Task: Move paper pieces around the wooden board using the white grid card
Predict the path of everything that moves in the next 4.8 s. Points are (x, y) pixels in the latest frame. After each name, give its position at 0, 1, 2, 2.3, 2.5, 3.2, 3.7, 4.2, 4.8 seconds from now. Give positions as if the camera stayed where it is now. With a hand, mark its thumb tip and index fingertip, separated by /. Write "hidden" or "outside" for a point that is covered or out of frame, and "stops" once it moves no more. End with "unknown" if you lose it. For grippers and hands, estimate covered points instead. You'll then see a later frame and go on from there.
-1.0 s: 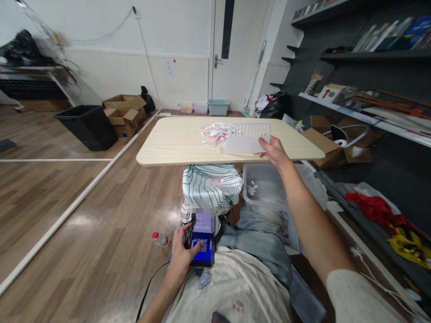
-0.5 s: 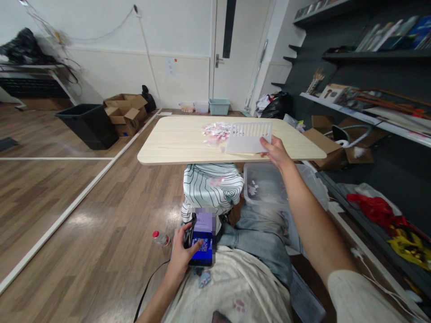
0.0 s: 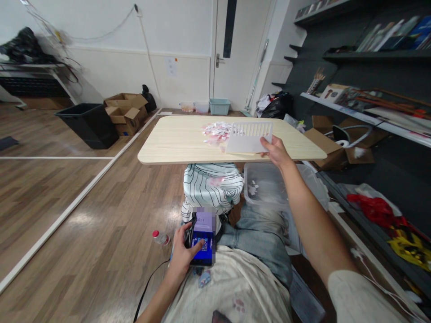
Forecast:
left hand: (200, 238)/(192, 224) (177, 199)/(175, 201) (151, 151)/(151, 155) unknown

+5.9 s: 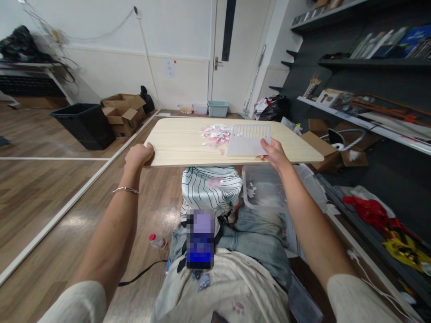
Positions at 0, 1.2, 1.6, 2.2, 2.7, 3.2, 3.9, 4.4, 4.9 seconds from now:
left hand: (150, 144)/(143, 150) (150, 143)/(143, 150) (150, 144)/(143, 151) (135, 160)/(145, 167) (195, 237)/(188, 227) (199, 246)/(190, 226) (198, 246)/(190, 226) (170, 216)/(165, 229) unknown

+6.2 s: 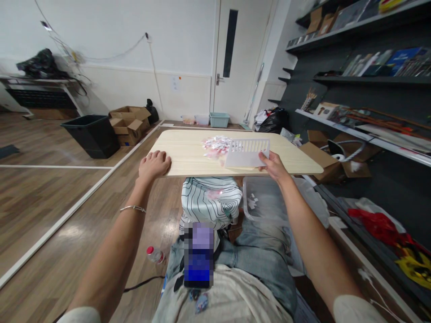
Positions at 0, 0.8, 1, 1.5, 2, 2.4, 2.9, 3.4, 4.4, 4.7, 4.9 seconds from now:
left hand: (168, 156)/(167, 156) (167, 156)/(168, 158) (167, 156)/(167, 157) (167, 157)/(168, 157) (168, 156)/(168, 157) (168, 156)/(168, 157) (168, 156)/(168, 157) (168, 156)/(167, 157) (189, 245)/(185, 231) (197, 260)/(190, 239) (197, 261)/(190, 239)

